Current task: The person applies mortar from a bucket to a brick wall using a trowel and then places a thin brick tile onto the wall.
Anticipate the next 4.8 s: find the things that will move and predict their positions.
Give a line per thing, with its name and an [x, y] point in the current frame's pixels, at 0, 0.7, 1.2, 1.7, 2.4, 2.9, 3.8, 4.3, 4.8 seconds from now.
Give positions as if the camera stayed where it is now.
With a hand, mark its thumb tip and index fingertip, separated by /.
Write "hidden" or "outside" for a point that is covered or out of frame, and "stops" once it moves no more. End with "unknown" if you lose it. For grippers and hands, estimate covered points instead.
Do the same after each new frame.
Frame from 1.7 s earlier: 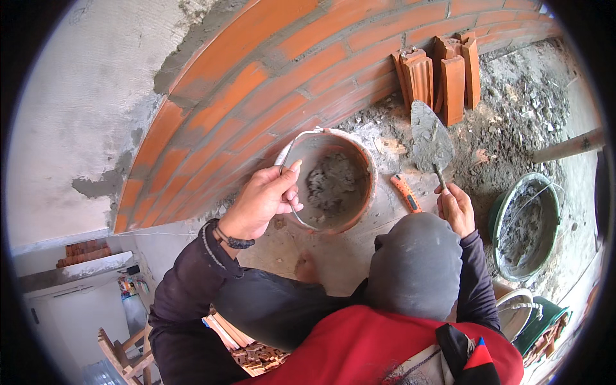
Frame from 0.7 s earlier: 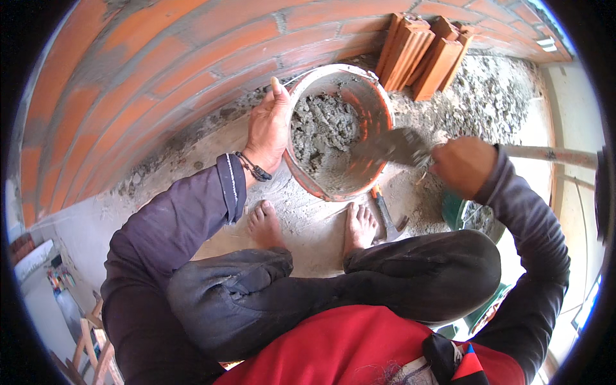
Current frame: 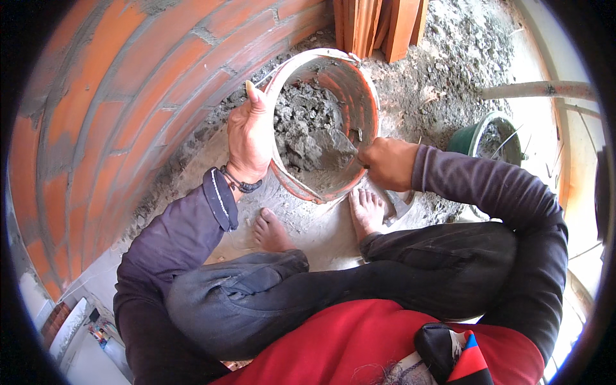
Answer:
metal trowel with wooden handle: [332, 149] [310, 129] [324, 128] [352, 109] [344, 129] [353, 107] [334, 158] [360, 114] [361, 110]
orange mortar bucket with wire handle: [321, 126] [324, 133] [323, 133] [327, 131] [333, 128] [328, 128] [333, 136] stops
left hand: [251, 86]/[280, 79] [256, 89]/[286, 88] [260, 90]/[288, 84] [266, 93]/[290, 83] [272, 94]/[295, 85] [273, 93]/[294, 89] [290, 97]/[311, 91] [288, 93]/[311, 82] [289, 97]/[312, 83]
right hand: [376, 168]/[370, 163] [355, 145]/[357, 138] [369, 154]/[370, 147] [374, 142]/[376, 140] [386, 154]/[389, 142] [380, 145]/[391, 150] [362, 185]/[361, 179] [388, 157]/[394, 152] [385, 143]/[399, 145]

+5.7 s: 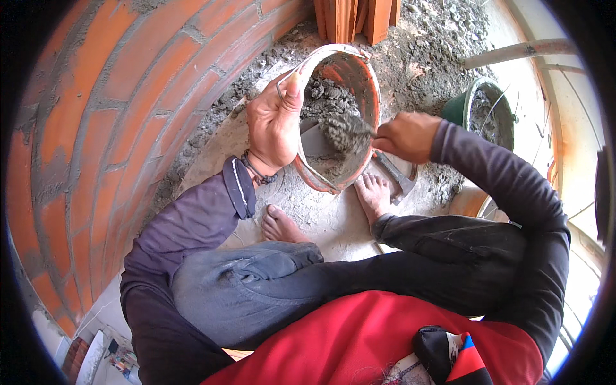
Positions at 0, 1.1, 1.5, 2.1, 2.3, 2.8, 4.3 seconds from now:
metal trowel with wooden handle: [342, 135] [369, 140] [372, 107] [410, 126] [370, 96] [354, 102] [346, 118]
orange mortar bucket with wire handle: [334, 119] [295, 115] [291, 114] [291, 114] [287, 111] [283, 116] [308, 110]
left hand: [290, 80]/[307, 69] [202, 98]/[234, 94] [203, 92]/[240, 89] [204, 95]/[234, 105] [199, 97]/[228, 97] [197, 104]/[221, 103] [241, 69]/[266, 86]
right hand: [374, 144]/[388, 144] [399, 155]/[397, 143] [411, 156]/[415, 161] [432, 164]/[437, 174] [391, 145]/[397, 136] [375, 123]/[373, 113] [394, 123]/[416, 117]

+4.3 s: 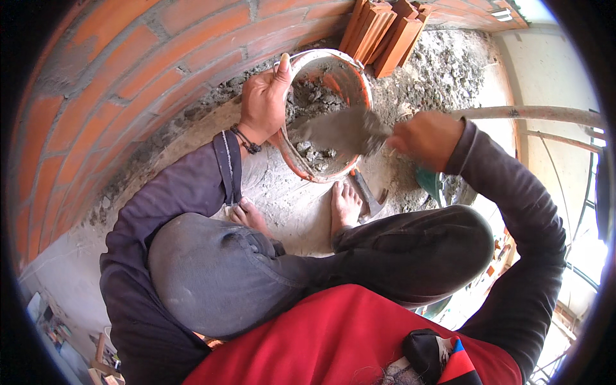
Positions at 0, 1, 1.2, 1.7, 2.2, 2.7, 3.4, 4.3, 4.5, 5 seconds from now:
metal trowel with wooden handle: [351, 132] [332, 149] [355, 142] [350, 131] [349, 116] [367, 120] [349, 145] [376, 120] [347, 145] [349, 127]
orange mortar bucket with wire handle: [325, 116] [327, 124] [329, 124] [336, 125] stops
left hand: [286, 59]/[293, 82] [294, 76]/[292, 101] [299, 77]/[296, 102] [313, 76]/[309, 96] [319, 75]/[310, 99] [325, 75]/[320, 96] [312, 73]/[307, 96] [322, 74]/[323, 83] [316, 73]/[312, 96] [307, 76]/[312, 85]
right hand: [391, 146]/[407, 147] [363, 141]/[373, 162] [401, 133]/[415, 158] [380, 135]/[397, 139] [381, 124]/[393, 129] [413, 130]/[413, 129] [391, 142]/[402, 164] [414, 131]/[423, 131] [379, 155]/[385, 152] [393, 143]/[392, 133]

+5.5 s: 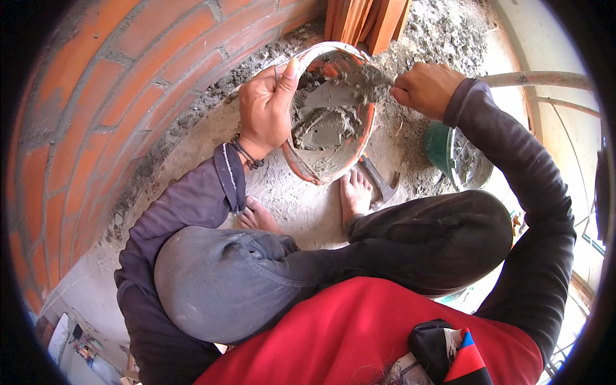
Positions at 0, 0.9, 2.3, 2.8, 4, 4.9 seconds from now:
metal trowel with wooden handle: [354, 89] [341, 114] [342, 123] [345, 121] [361, 125] [334, 151]
left hand: [291, 65]/[300, 73] [292, 68]/[302, 78] [297, 67]/[305, 66] [291, 68]/[302, 69] [295, 67]/[304, 75] [301, 81]/[308, 70]
right hand: [394, 91]/[409, 93] [380, 131]/[387, 132] [380, 131]/[387, 127] [374, 136]/[384, 131] [399, 133]/[412, 129] [366, 144]/[379, 160]

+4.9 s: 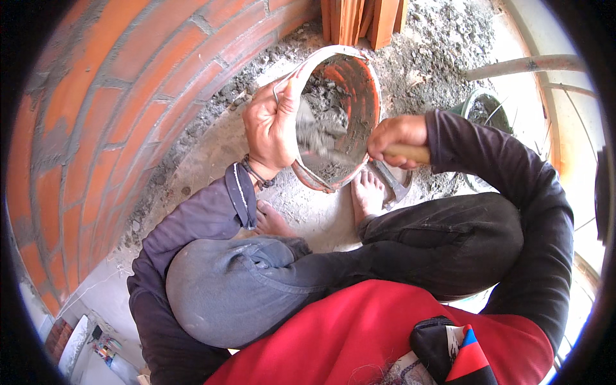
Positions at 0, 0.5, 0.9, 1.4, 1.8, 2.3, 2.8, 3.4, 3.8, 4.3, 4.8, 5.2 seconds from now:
metal trowel with wooden handle: [337, 154] [345, 110] [346, 99] [366, 113] [350, 123] [376, 100] [349, 134] [343, 129] [377, 12] [385, 67] [386, 68] outside
orange mortar bucket with wire handle: [335, 118] [333, 116] [334, 116] [334, 114] [332, 113] [335, 111] [338, 115] [302, 111] [288, 114] stops
left hand: [292, 87]/[301, 75] [290, 79]/[301, 87] [292, 81]/[298, 73] [292, 78]/[300, 69] [287, 84]/[296, 78] [284, 78]/[293, 72] [285, 73]/[296, 67] [216, 100]/[239, 94] [200, 122]/[203, 126] outside outside [249, 55]/[231, 19]
right hand: [369, 145]/[383, 160] [394, 117]/[408, 122] [388, 101]/[404, 106] [409, 116]/[419, 112] [404, 129]/[404, 121] [430, 101]/[424, 94] [391, 113]/[389, 107] [388, 146]/[392, 137] [425, 63]/[438, 62] [428, 106]/[440, 104] [425, 108]/[434, 106] [440, 49]/[452, 51]

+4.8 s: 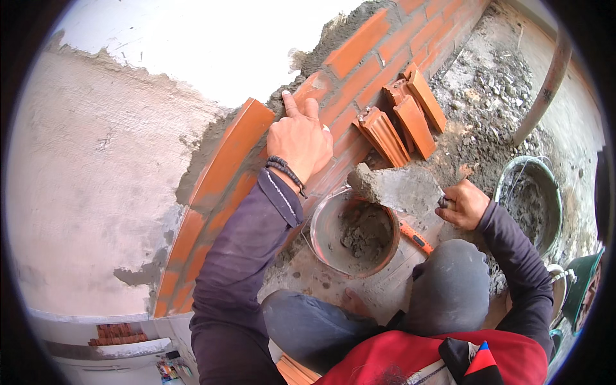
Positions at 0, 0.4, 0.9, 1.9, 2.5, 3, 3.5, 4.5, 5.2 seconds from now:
metal trowel with wooden handle: [406, 191] [391, 139] [335, 82] [336, 96] [363, 86] [344, 63] [325, 80] [363, 51] [322, 112]
left hand: [320, 129]/[302, 112] [303, 220]/[295, 202] [317, 253]/[313, 243] [328, 251]/[326, 238] [327, 258]/[325, 242] [333, 267]/[333, 248] [324, 272]/[326, 252] [326, 269]/[328, 249] [324, 263]/[322, 247]
right hand: [440, 213]/[452, 206] [429, 166]/[443, 158] [381, 104]/[399, 107] [381, 105]/[395, 126] [410, 106]/[422, 114] [363, 38]/[391, 31] [346, 50]/[380, 40] [393, 28]/[428, 31] [355, 142]/[361, 152]

